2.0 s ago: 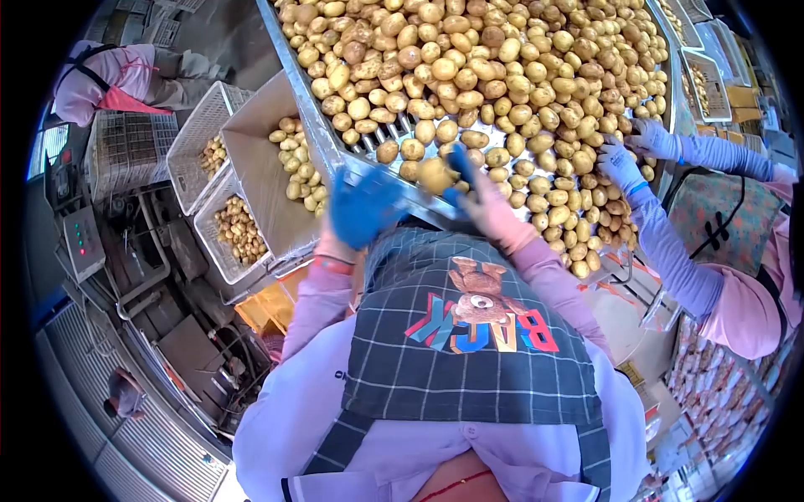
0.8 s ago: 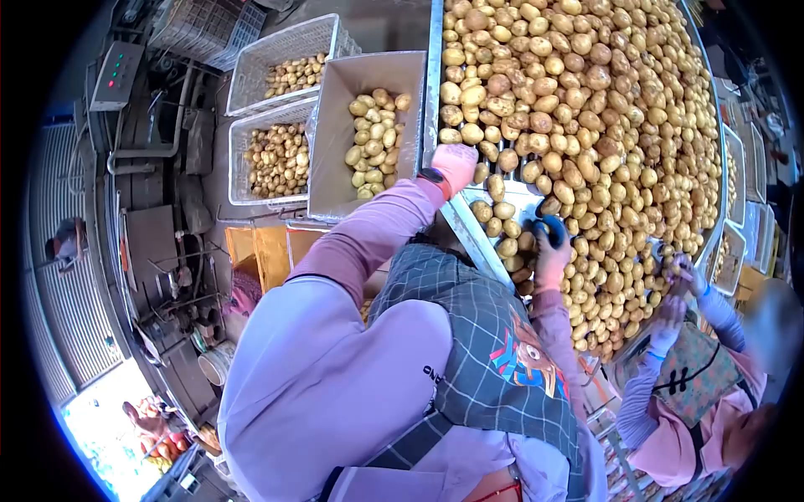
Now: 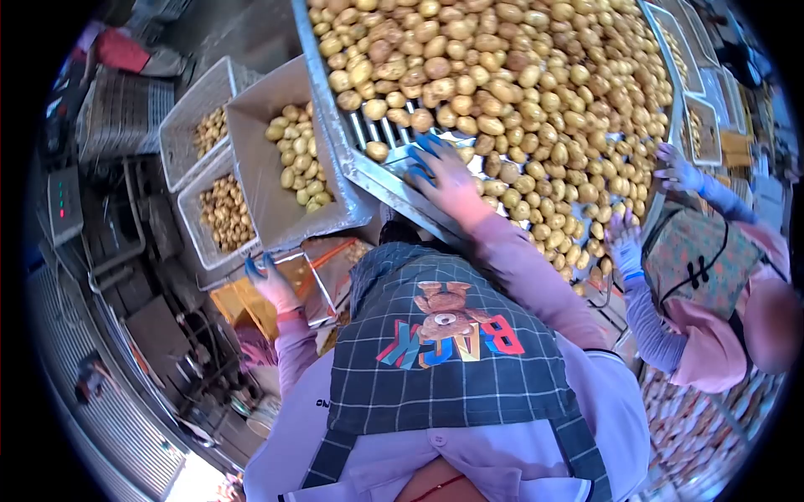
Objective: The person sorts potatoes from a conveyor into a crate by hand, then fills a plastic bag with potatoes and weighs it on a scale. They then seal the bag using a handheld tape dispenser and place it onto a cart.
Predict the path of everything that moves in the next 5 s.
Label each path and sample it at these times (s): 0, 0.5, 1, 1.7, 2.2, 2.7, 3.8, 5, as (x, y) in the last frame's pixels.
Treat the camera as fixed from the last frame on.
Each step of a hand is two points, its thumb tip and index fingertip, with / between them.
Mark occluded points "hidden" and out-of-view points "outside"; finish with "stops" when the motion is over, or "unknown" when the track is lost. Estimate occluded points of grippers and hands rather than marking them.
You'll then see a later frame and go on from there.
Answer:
handful of small potatoes: hidden hidden hidden hidden hidden (477, 181) hidden (299, 199)
left hand: (265, 256)/(249, 256) (484, 118)/(476, 81) (417, 110)/(401, 82) (452, 219)/(456, 177) (414, 158)/(409, 132) (453, 173)/(467, 169) (409, 74)/(403, 63) (306, 196)/(316, 173)
right hand: (417, 176)/(416, 151) (546, 212)/(553, 191) (571, 179)/(577, 171) (494, 228)/(494, 202) (544, 149)/(547, 138) (488, 197)/(494, 169) (541, 186)/(541, 166) (459, 209)/(462, 180)

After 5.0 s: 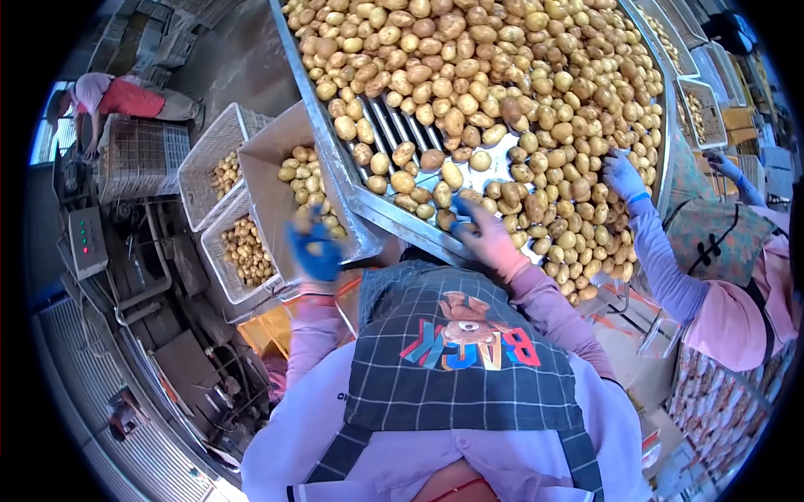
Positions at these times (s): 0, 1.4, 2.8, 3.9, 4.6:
handful of small potatoes: hidden hidden hidden (440, 230) (335, 169)
left hand: (315, 232)/(322, 210) (290, 324)/(288, 330) (432, 100)/(417, 75) (453, 253)/(465, 236) (320, 164)/(341, 161)
right hand: (456, 231)/(457, 204) (475, 213)/(476, 197) (522, 255)/(522, 231) (449, 232)/(449, 213) (532, 242)/(533, 229)

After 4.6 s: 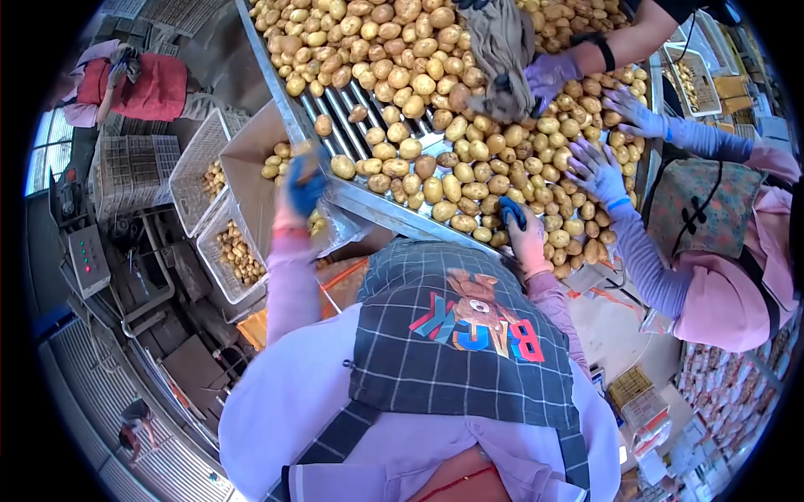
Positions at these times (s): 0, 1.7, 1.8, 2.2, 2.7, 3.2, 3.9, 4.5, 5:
left hand: (290, 157)/(311, 152) (263, 297)/(271, 295) (269, 299)/(271, 309) (350, 193)/(317, 173) (424, 198)/(408, 167) (422, 201)/(407, 169) (423, 199)/(408, 168) (423, 202)/(410, 172) (413, 179)/(423, 167)
right hand: (507, 215)/(508, 202) (484, 220)/(486, 205) (473, 226)/(473, 206) (516, 256)/(523, 240) (519, 257)/(527, 239) (502, 245)/(503, 222) (544, 179)/(546, 166) (521, 152)/(527, 124) (518, 156)/(532, 137)

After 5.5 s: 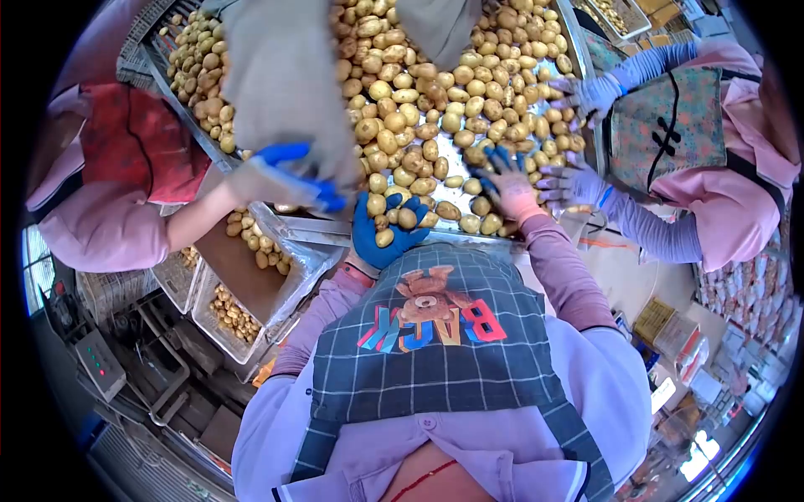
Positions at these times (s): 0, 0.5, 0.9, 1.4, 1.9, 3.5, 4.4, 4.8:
handful of small potatoes: (392, 220) (388, 224) (277, 318) hidden hidden hidden hidden hidden
left hand: (372, 200)/(405, 196) (365, 200)/(396, 188) (262, 315)/(273, 320) (275, 288)/(252, 290) (414, 236)/(403, 203) (189, 258)/(197, 257) (371, 163)/(368, 143) (292, 227)/(276, 199)
right hand: (482, 184)/(476, 168) (482, 179)/(486, 165) (492, 194)/(491, 180) (369, 239)/(355, 215) (479, 229)/(476, 207) (436, 192)/(435, 181) (473, 176)/(481, 167) (477, 192)/(479, 173)

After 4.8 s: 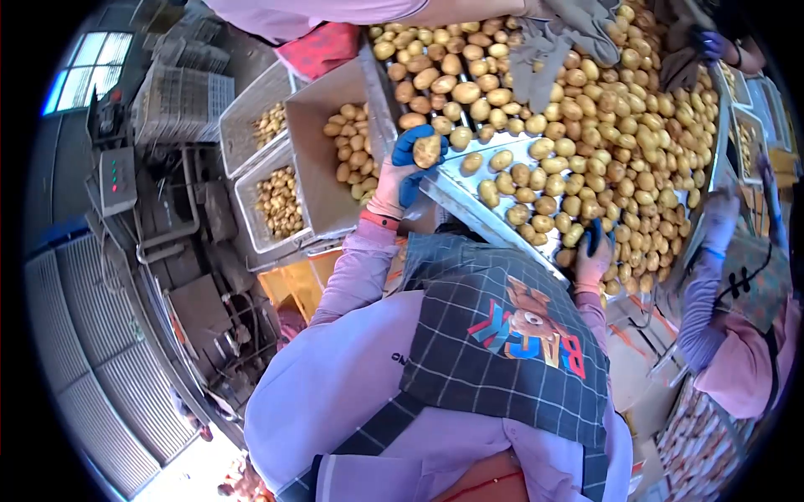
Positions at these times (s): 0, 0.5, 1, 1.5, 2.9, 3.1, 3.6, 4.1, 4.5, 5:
handful of small potatoes: hidden hidden hidden hidden (443, 142) (414, 166) (350, 225) (303, 272) hidden hidden
left hand: (427, 165)/(426, 129) (444, 153)/(428, 122) (465, 125)/(446, 96) (493, 207)/(500, 187) (448, 114)/(457, 120) (520, 114)/(527, 97) (520, 116)/(528, 130) (288, 270)/(294, 265) (294, 252)/(288, 260) (513, 204)/(506, 166)
right hand: (585, 235)/(596, 221) (526, 226)/(529, 204) (566, 266)/(574, 247) (542, 229)/(548, 205) (523, 169)/(529, 168) (526, 171)/(524, 168) (598, 181)/(603, 167) (448, 164)/(443, 156) (455, 158)/(460, 142) (541, 259)/(549, 237)

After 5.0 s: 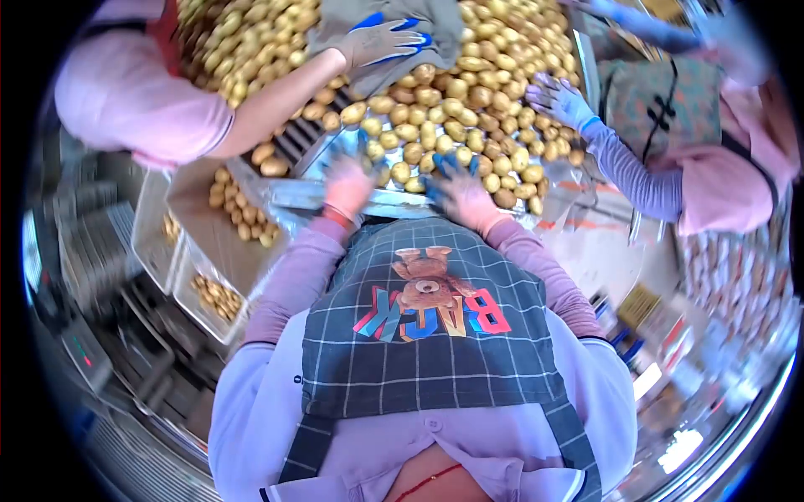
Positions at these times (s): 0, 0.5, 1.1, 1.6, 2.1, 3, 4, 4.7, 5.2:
left hand: (383, 168)/(359, 140) (308, 110)/(283, 99) (370, 183)/(346, 155) (351, 160)/(337, 142) (320, 100)/(301, 89) (225, 208)/(231, 194) (347, 98)/(331, 79) (267, 336)/(274, 332) (259, 313)/(253, 334)
right hand: (437, 200)/(432, 177) (486, 105)/(492, 92) (467, 136)/(466, 115) (463, 166)/(464, 147) (464, 81)/(469, 71) (431, 157)/(426, 141) (420, 173)/(419, 161) (332, 168)/(327, 154) (296, 196)/(287, 173)

